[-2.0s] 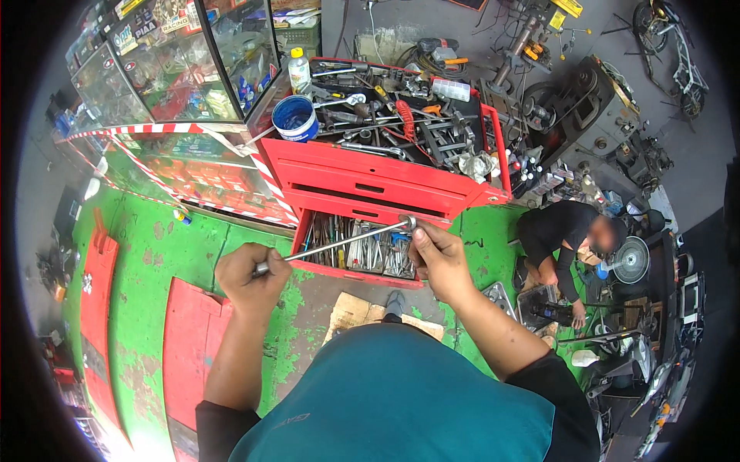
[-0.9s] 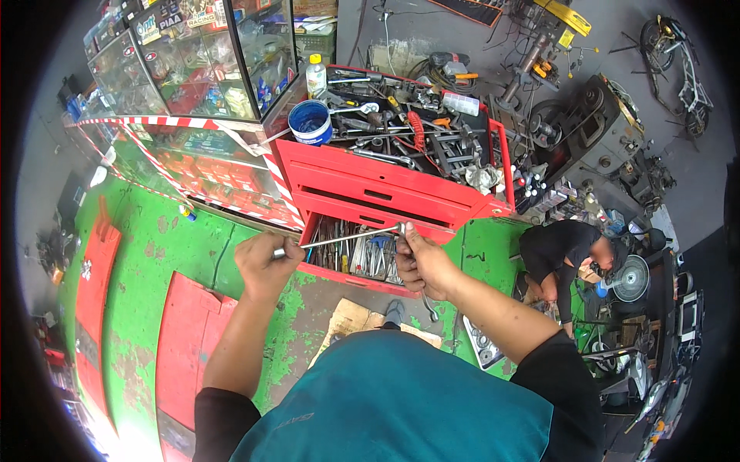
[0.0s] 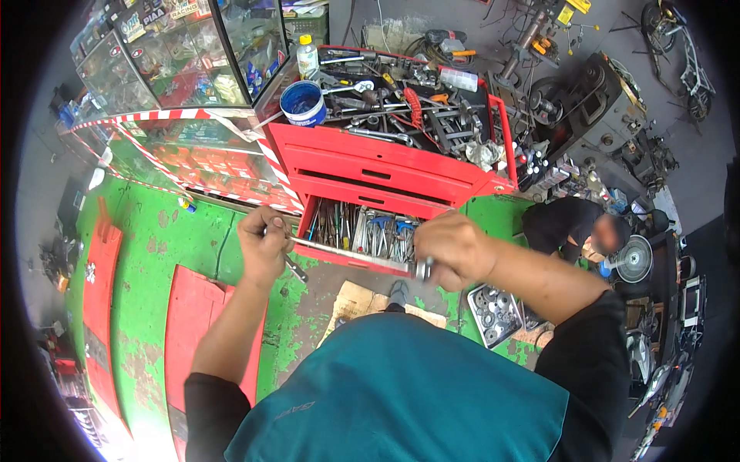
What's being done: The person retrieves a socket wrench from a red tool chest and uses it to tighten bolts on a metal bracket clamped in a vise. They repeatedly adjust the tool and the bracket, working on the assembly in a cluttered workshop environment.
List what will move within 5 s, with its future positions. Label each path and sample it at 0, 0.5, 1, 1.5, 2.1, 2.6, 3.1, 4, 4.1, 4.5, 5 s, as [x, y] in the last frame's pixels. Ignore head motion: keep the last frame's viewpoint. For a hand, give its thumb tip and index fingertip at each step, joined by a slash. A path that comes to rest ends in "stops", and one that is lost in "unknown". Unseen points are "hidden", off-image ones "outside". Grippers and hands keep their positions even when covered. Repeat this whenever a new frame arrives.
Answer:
long steel socket wrench: [330, 249] [354, 261] [330, 275] [329, 226] [337, 219] [339, 249] [331, 214] [337, 258] [328, 256] [306, 242] [330, 258]
silver offset ring spanner: [425, 264] [448, 270] [446, 266] [425, 227] [428, 246] [440, 243] [413, 234] [450, 216] [439, 214] [384, 236] [423, 260]
left hand: [279, 219]/[277, 232] [320, 253]/[313, 260] [292, 229]/[282, 237] [273, 210]/[271, 226] [287, 218]/[281, 233] [300, 216]/[286, 218] [282, 212]/[275, 224] [294, 243]/[283, 250] [283, 241]/[272, 250] [254, 237]/[252, 249] [296, 261]/[286, 270]
right hand: [412, 279]/[421, 257] [402, 249]/[426, 274] [427, 316]/[425, 297] [422, 245]/[421, 219] [412, 202]/[404, 229] [418, 282]/[420, 267] [413, 202]/[399, 223] [437, 252]/[430, 250] [430, 253]/[424, 248] [386, 230]/[380, 232] [385, 245]/[389, 255]

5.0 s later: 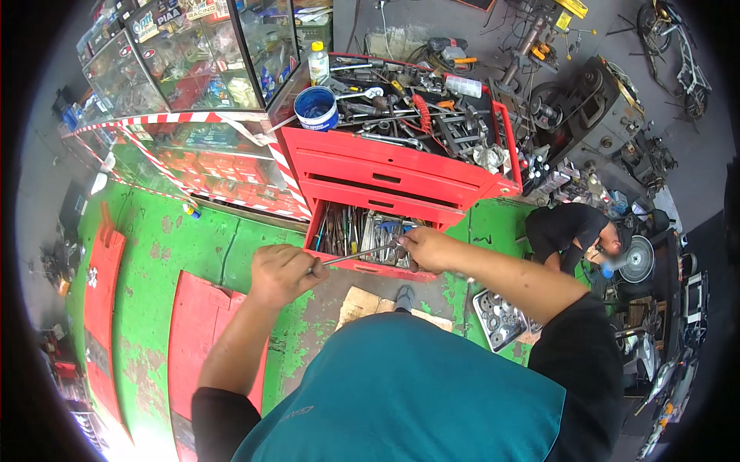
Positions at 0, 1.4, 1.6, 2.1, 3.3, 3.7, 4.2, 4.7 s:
long steel socket wrench: [349, 256] [364, 274] [351, 264] [324, 262] [315, 235] [316, 240] [306, 255] [300, 256]
silver offset ring spanner: [436, 259] [409, 263] [453, 247] [438, 233] [397, 222] [403, 228] [408, 267] [390, 288]
left hand: [315, 260]/[305, 268] [336, 285]/[324, 280] [316, 252]/[302, 252] [279, 225]/[269, 233] [261, 229]/[262, 245] [264, 236]/[265, 249] [249, 226]/[242, 245] [257, 206]/[250, 223]
right hand: [399, 245]/[403, 255] [398, 269]/[422, 277] [417, 279]/[432, 268] [422, 286]/[427, 266] [387, 224]/[393, 215] [390, 232]/[392, 222] [403, 280]/[389, 261] [400, 295]/[392, 281]

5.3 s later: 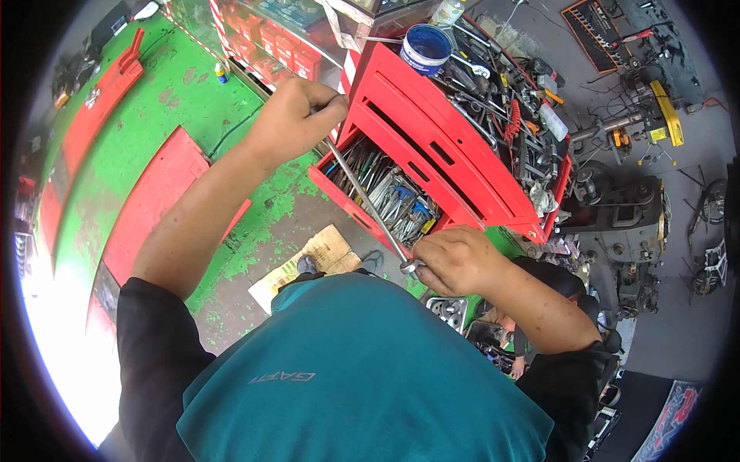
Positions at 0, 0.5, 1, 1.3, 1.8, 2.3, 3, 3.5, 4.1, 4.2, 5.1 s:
long steel socket wrench: [356, 185] [375, 188] [410, 180] [385, 169] [380, 169] [360, 199] [356, 220] [348, 222] [416, 230] [422, 228] [476, 264]
silver offset ring spanner: [419, 264] [462, 236] [445, 194] [460, 189] [497, 186] [478, 211] [484, 243] [470, 259] [470, 236] [471, 238] [545, 288]
left hand: [339, 103]/[313, 120] [365, 135]/[342, 141] [399, 179]/[379, 179] [354, 155]/[340, 171] [353, 161]/[338, 164] [304, 198]/[294, 200] [302, 221]/[283, 212] [291, 207]/[278, 208] [385, 227]/[372, 222] [392, 226]/[381, 220] [473, 237]/[460, 235]
right hand: [415, 272]/[423, 257] [426, 248]/[433, 240] [442, 195]/[444, 202] [466, 188]/[454, 187] [467, 205]/[462, 197] [492, 205]/[463, 207] [496, 241]/[468, 252] [471, 266]/[454, 237] [466, 252]/[471, 245] [469, 248]/[476, 240] [531, 316]/[530, 308]

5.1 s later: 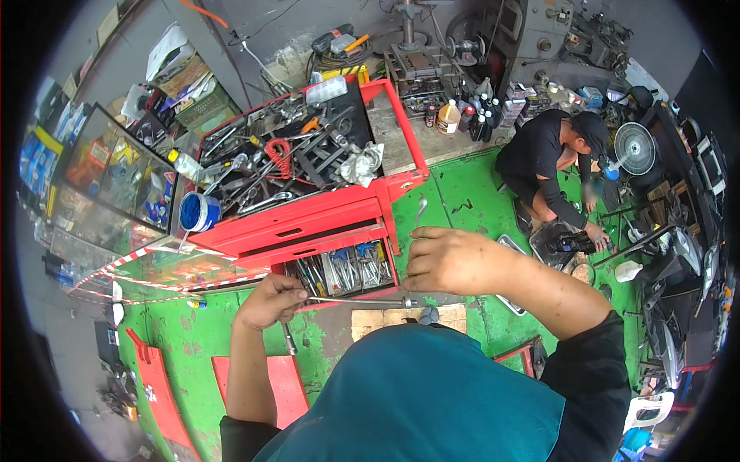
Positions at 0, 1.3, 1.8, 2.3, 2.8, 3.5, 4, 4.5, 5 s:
long steel socket wrench: [341, 300] [453, 250] [488, 274] [566, 291] [610, 286] [650, 257] [679, 269] [687, 281] [694, 319]
silver offset ring spanner: [414, 248] [519, 282] [543, 329] [601, 346] [600, 329] [663, 288] [687, 303] [694, 328] [678, 359]
left hand: [305, 295]/[296, 305] [421, 221]/[409, 231] [481, 233]/[466, 233] [573, 262]/[566, 255] [610, 268]/[607, 265] [648, 244]/[643, 244] [684, 250]/[680, 249] [693, 271]/[691, 268] [700, 309]/[699, 309]
right hand: [430, 286]/[419, 283] [518, 287]/[519, 278] [537, 339]/[543, 328] [576, 352]/[579, 350] [598, 333]/[597, 333] [663, 288]/[667, 283] [690, 300]/[688, 293] [692, 316]/[694, 307] [683, 334]/[677, 339]

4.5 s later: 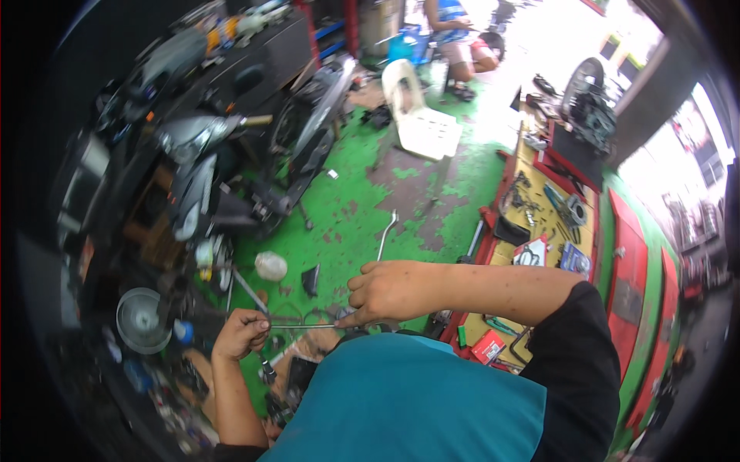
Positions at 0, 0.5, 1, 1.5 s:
long steel socket wrench: [291, 327] [332, 236] [423, 146] [473, 118]
silver offset ring spanner: [375, 266] [424, 232] [481, 167] [514, 163]
left hand: [265, 325]/[265, 332] [303, 225]/[300, 223] [402, 139]/[395, 132] [461, 108]/[454, 106]
right hand: [375, 321]/[347, 320] [388, 271]/[392, 264] [446, 184]/[446, 185] [493, 153]/[495, 155]

